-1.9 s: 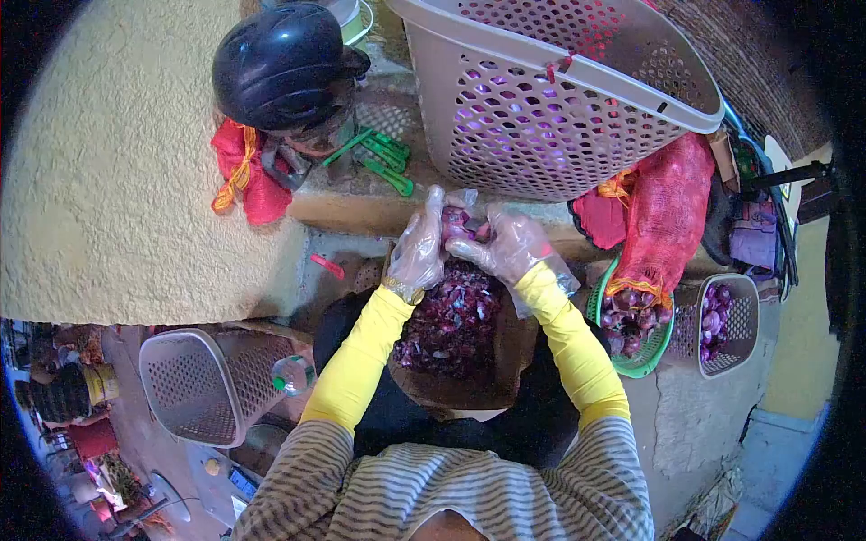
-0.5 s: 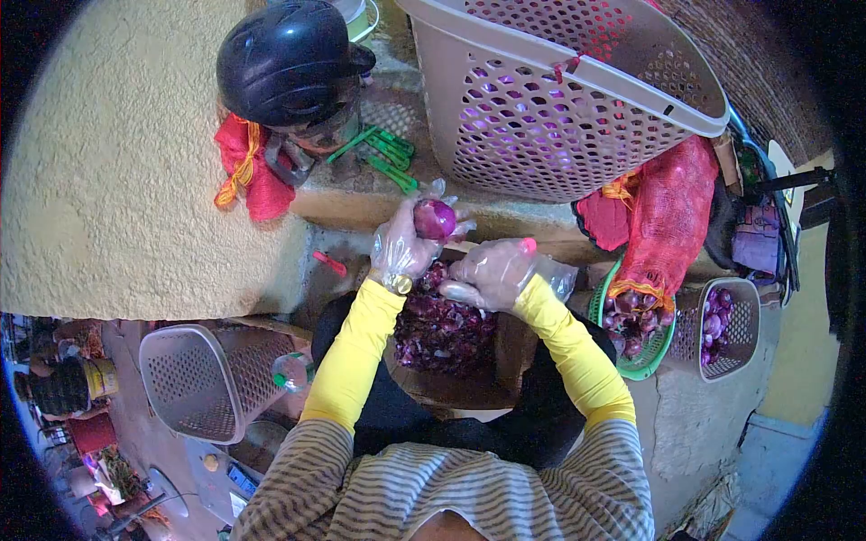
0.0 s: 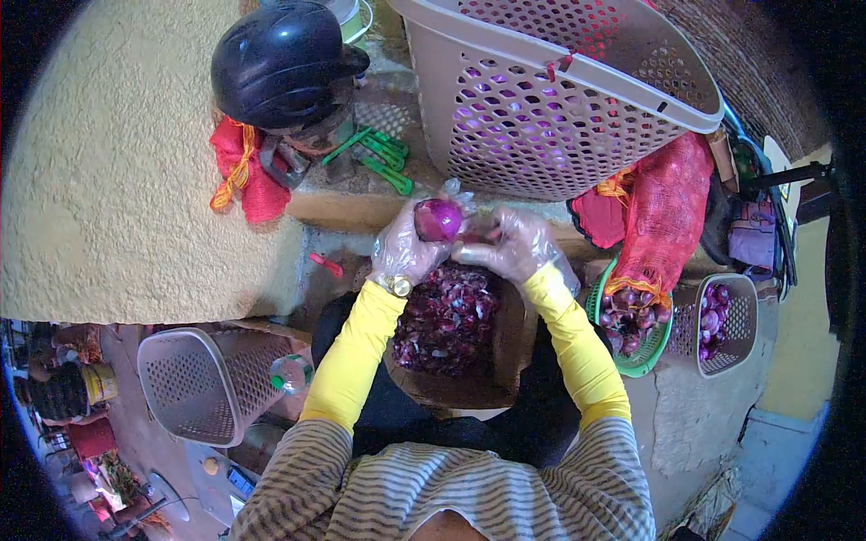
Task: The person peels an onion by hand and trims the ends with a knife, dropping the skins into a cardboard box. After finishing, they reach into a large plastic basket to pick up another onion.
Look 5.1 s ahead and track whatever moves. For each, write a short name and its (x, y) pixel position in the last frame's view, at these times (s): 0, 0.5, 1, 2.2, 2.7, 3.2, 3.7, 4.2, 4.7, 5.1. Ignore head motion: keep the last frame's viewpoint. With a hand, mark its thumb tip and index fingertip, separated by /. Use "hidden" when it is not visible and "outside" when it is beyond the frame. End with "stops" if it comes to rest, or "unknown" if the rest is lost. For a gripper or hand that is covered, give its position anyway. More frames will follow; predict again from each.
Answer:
small knife with pink handle: (487, 235) (484, 253) (485, 259) (487, 234) (491, 249) (473, 279) (477, 273) (488, 238) stops
left hand: (436, 210)/(450, 199) (428, 204)/(432, 193) (411, 192)/(435, 183) (435, 202)/(456, 201) (454, 240)/(432, 189) (395, 194)/(433, 189) (410, 186)/(440, 183) (449, 238)/(435, 184) (448, 235)/(432, 182) (451, 230)/(434, 182)
right hand: (455, 259)/(490, 233) (452, 268)/(453, 251) (445, 285)/(468, 257) (453, 235)/(469, 226) (451, 265)/(475, 246) (435, 333)/(459, 304) (443, 324)/(472, 292) (448, 255)/(473, 223) (446, 240)/(471, 223) (448, 235)/(466, 231)

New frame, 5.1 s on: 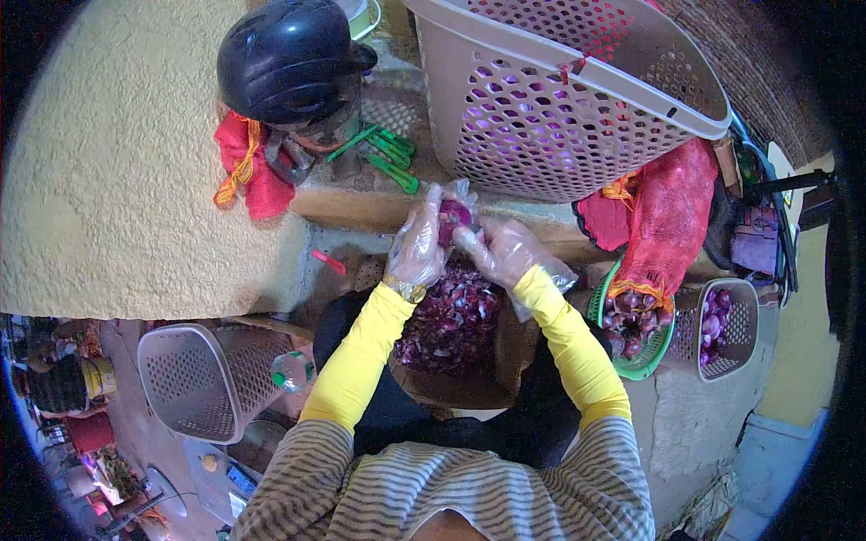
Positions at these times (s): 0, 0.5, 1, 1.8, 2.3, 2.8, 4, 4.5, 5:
red onion: (453, 220) (457, 221) (456, 221) (456, 224) (453, 228) (448, 241) (471, 229) (463, 243) (460, 229)
small knife with pink handle: (490, 238) (495, 234) (490, 238) (494, 236) (492, 244) (489, 251) (501, 248) (499, 251) (508, 252)
left hand: (457, 230)/(441, 181) (463, 233)/(447, 178) (460, 233)/(439, 181) (463, 213)/(448, 186) (448, 215)/(452, 201) (443, 226)/(447, 209) (275, 237)/(287, 187) (451, 227)/(465, 220) (454, 217)/(459, 200)
right hand: (455, 235)/(472, 231) (451, 246)/(478, 220) (454, 236)/(472, 227) (456, 242)/(486, 228) (452, 253)/(478, 241) (446, 274)/(458, 212) (464, 236)/(465, 215) (455, 270)/(467, 215) (471, 262)/(492, 226)

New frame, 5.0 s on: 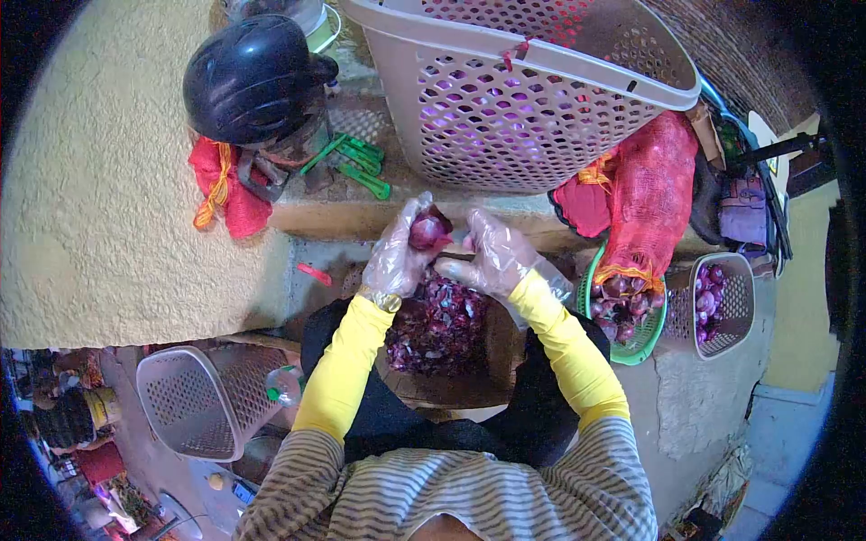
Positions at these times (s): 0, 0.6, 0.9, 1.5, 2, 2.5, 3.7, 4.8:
red onion: (429, 230) (419, 223) (419, 226) (405, 280) (400, 223) (415, 226) (425, 238) (417, 225)
small knife with pink handle: (478, 249) (483, 262) (482, 237) (488, 229) (481, 233) (472, 229) (471, 248) (462, 273)
left hand: (421, 219)/(426, 201) (434, 226)/(426, 205) (426, 224)/(423, 201) (422, 249)/(428, 266) (383, 198)/(404, 197) (396, 200)/(418, 202) (417, 209)/(446, 216) (395, 194)/(427, 201)
right hand: (440, 262)/(460, 224) (442, 293)/(463, 263) (442, 253)/(467, 229) (457, 232)/(463, 240) (456, 231)/(467, 232) (448, 236)/(463, 223) (429, 254)/(452, 247) (421, 318)/(449, 291)

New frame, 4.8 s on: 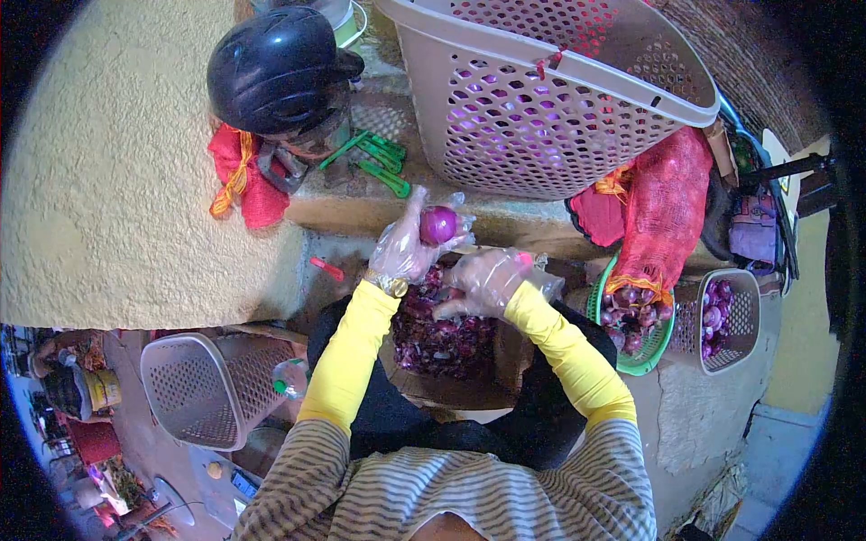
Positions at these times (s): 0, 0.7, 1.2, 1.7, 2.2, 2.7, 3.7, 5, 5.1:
small knife with pink handle: (480, 275) (475, 256) (473, 253) (473, 244) (469, 245) (476, 250) (486, 299) (483, 239) (483, 240)
left hand: (418, 193)/(448, 201) (426, 199)/(451, 199) (426, 201)/(450, 199) (418, 193)/(455, 195) (414, 191)/(451, 193) (427, 200)/(452, 195) (418, 198)/(445, 202) (456, 237)/(445, 192) (458, 238)/(444, 190)
right hand: (437, 317)/(465, 292) (442, 260)/(458, 245) (441, 259)/(461, 250) (447, 252)/(459, 230) (443, 252)/(455, 236) (446, 254)/(453, 247) (441, 316)/(474, 305) (446, 250)/(474, 238) (450, 244)/(475, 239)

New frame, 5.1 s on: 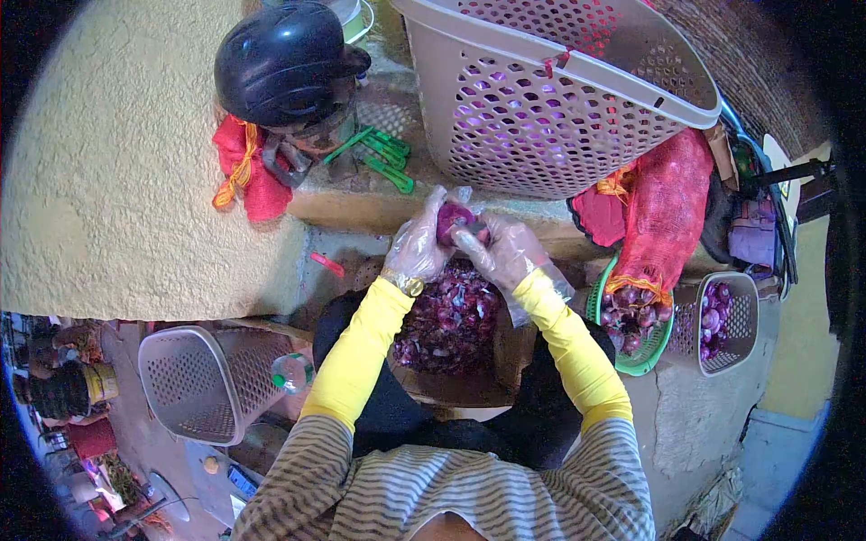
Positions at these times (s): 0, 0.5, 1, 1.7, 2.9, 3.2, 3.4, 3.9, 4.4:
red onion: (453, 223) (450, 225) (452, 229) (446, 231) (437, 211) (446, 216) (447, 217) (454, 214) (440, 199)
small knife with pink handle: (487, 235) (484, 242) (490, 241) (489, 251) (488, 263) (486, 240) (487, 239) (493, 234) (498, 226)
left hand: (462, 234)/(449, 186) (450, 223)/(443, 193) (457, 215)/(462, 195) (443, 214)/(451, 200) (418, 183)/(449, 180) (428, 189)/(455, 181) (435, 194)/(465, 192) (434, 188)/(461, 181) (409, 174)/(443, 171)
right hand: (454, 239)/(478, 235) (450, 243)/(469, 242) (457, 242)/(477, 239) (450, 259)/(471, 245) (446, 291)/(471, 268) (455, 249)/(474, 231) (460, 247)/(474, 224) (463, 242)/(478, 224) (469, 229)/(475, 228)

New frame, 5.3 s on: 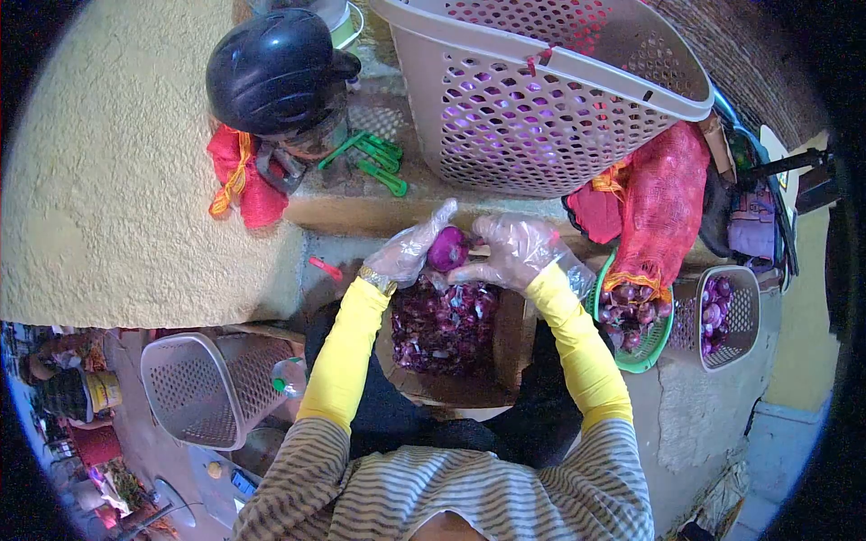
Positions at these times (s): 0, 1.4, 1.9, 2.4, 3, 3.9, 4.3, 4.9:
red onion: (447, 249) (444, 239) (445, 233) (447, 223) (447, 213) stops
small knife with pink handle: (495, 248) (494, 239) (495, 238) (494, 233) (493, 230) (490, 230) (494, 240) (491, 229)
left hand: (448, 226)/(458, 216) (443, 224)/(453, 208) (437, 198)/(461, 210) (434, 188)/(464, 204) (426, 183)/(458, 196) (422, 186)/(453, 187) stops
right hand: (454, 282)/(487, 242) (450, 272)/(475, 233) (452, 263)/(466, 219) (449, 253)/(464, 214) (449, 248)/(474, 220) (455, 227)/(471, 238) (456, 241)/(478, 242) (450, 238)/(479, 229)

